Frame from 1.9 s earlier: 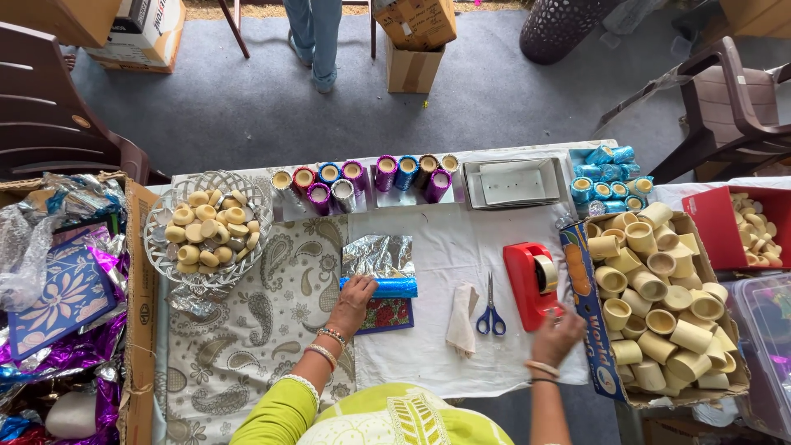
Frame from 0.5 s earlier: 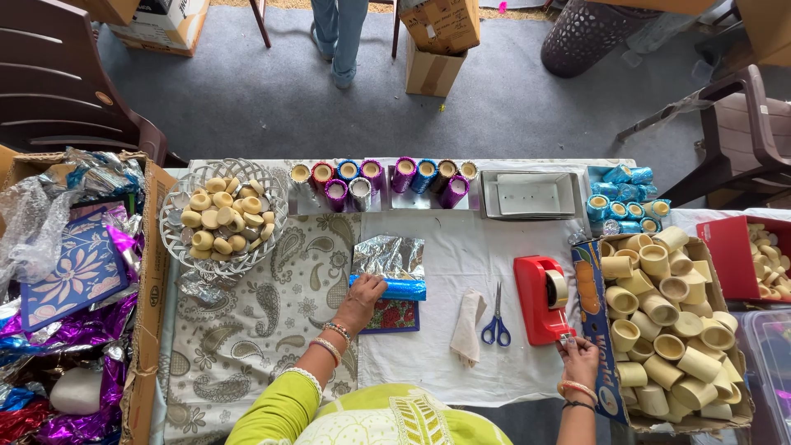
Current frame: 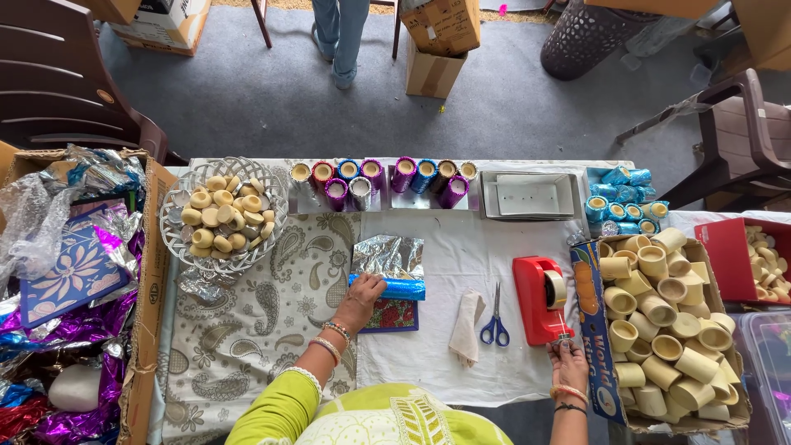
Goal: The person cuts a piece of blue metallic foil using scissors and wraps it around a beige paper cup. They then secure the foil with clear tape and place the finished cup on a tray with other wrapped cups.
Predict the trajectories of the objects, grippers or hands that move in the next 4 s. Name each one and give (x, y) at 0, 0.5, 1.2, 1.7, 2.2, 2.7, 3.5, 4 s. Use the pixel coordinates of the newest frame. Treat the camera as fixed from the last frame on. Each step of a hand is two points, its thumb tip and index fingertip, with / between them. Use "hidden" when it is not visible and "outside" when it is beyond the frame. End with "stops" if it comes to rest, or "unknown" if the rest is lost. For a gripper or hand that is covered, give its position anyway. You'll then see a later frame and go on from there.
piece of clear tape: (564, 337) (497, 329) (395, 279) hidden hidden hidden hidden hidden
left hand: (369, 293)/(383, 285) (372, 294)/(386, 287) (373, 297)/(387, 286) (374, 296)/(387, 287) (374, 297)/(387, 288) (378, 294)/(388, 281) (372, 251)/(371, 240) (361, 249)/(366, 244)
right hand: (565, 339)/(565, 338) (495, 334)/(495, 330) (393, 275)/(397, 273) (394, 279)/(398, 273) (403, 274)/(401, 268) (412, 271)/(415, 258) (415, 258)/(417, 250) (424, 259)/(416, 254)

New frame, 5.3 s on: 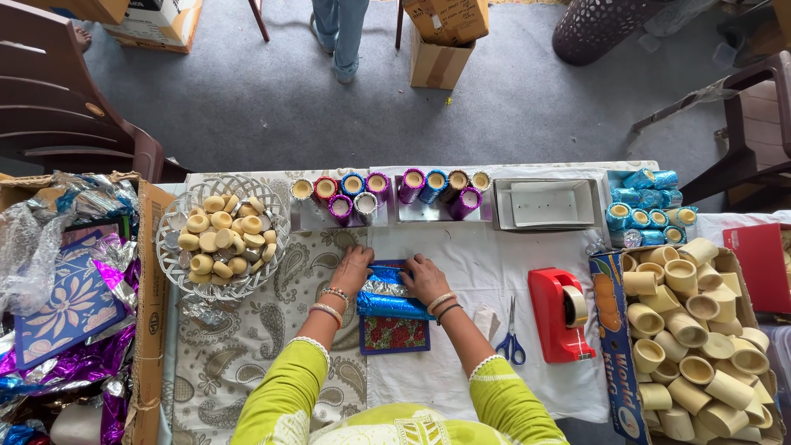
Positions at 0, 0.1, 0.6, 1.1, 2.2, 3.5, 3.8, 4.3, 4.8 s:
left hand: (370, 272)/(370, 260) (370, 272)/(369, 261) (370, 274)/(369, 272) (389, 322)/(388, 307) (382, 314)/(387, 307) (364, 305)/(369, 299) (387, 311)/(397, 297) stops
right hand: (404, 278)/(407, 270) (402, 275)/(408, 269) (408, 277)/(404, 271) (412, 286)/(405, 280) (421, 317)/(407, 304) (418, 319)/(408, 304) (418, 318)/(408, 303) (418, 316)/(407, 300) (424, 313)/(422, 304)

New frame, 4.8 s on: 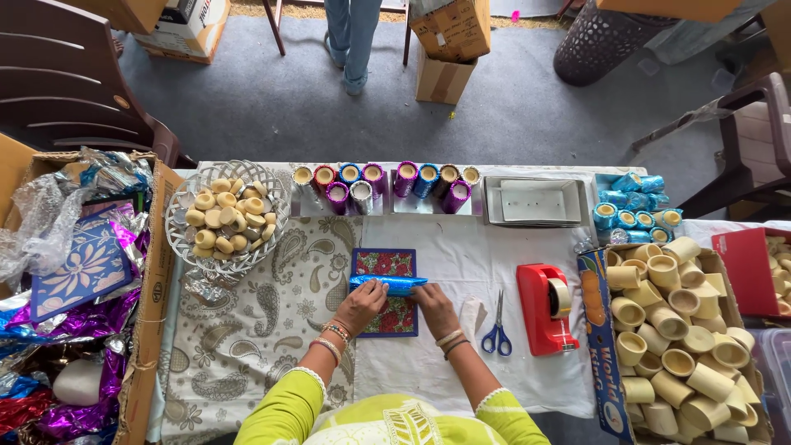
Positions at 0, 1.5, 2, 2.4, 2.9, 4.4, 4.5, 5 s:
piece of clear tape: hidden (579, 330) (580, 343) (577, 353) (578, 351) (401, 282) (401, 283) hidden
right hand: (415, 299)/(414, 290) (589, 335)/(586, 333) (586, 346)/(590, 346) (581, 354)/(584, 354) (582, 350)/(581, 348) (401, 283)/(405, 281) (400, 283)/(404, 279) (416, 278)/(423, 275)

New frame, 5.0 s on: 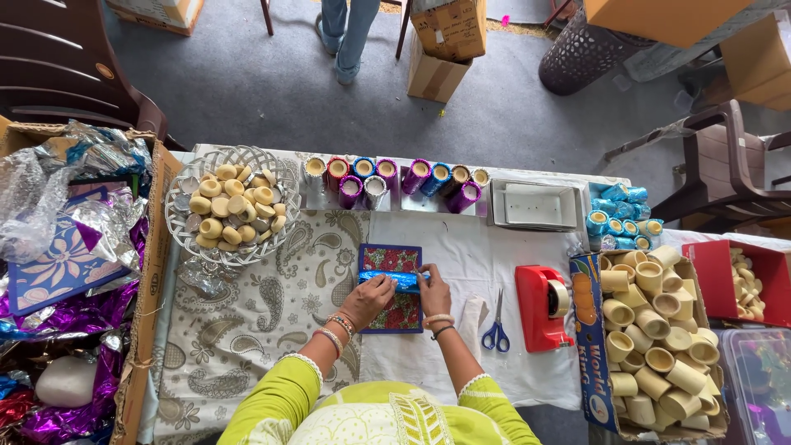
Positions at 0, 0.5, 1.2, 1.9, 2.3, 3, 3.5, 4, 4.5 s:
left hand: (383, 294)/(394, 280) (382, 294)/(394, 279) (393, 296)/(399, 273) (392, 287)/(393, 265) (397, 279)/(391, 267) (392, 276)/(391, 268) (398, 281)/(400, 270) (396, 276)/(402, 262) (397, 278)/(394, 271)
right hand: (416, 275)/(422, 272) (405, 289)/(428, 270) (411, 290)/(431, 277) (400, 290)/(412, 263) (404, 283)/(416, 268) (405, 279)/(412, 263) (406, 278)/(404, 253) (408, 276)/(405, 268) (404, 279)/(405, 270)

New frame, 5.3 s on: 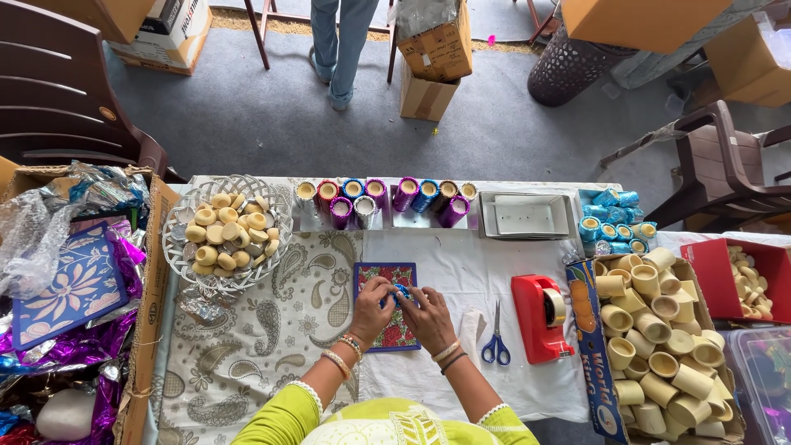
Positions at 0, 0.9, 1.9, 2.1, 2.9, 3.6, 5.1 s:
piece of clear tape: hidden hidden (564, 339) (565, 342) (564, 355) (567, 351) (403, 285)
right hand: (403, 309)/(400, 294) (569, 336)/(579, 334) (565, 342)/(567, 341) (572, 345)/(571, 343) (567, 354)/(569, 355) (571, 352)/(569, 353) (402, 289)/(406, 279)

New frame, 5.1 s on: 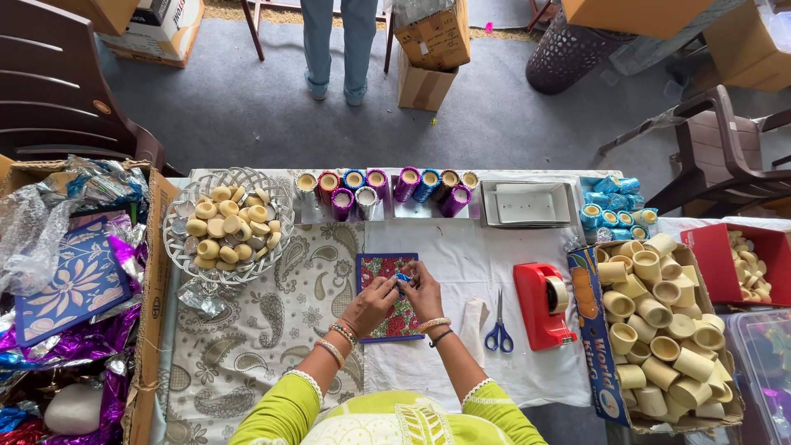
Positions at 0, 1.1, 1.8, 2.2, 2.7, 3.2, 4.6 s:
left hand: (387, 298)/(394, 288) (381, 274)/(378, 257) (392, 304)/(398, 274) (389, 298)/(392, 287) (390, 285)/(395, 270) (389, 275)/(388, 269) (389, 287)/(389, 277)
right hand: (401, 281)/(406, 271) (415, 300)/(428, 277) (412, 303)/(398, 285) (412, 293)/(398, 286) (398, 292)/(401, 265) (397, 279)/(400, 268) (400, 287)/(401, 278)

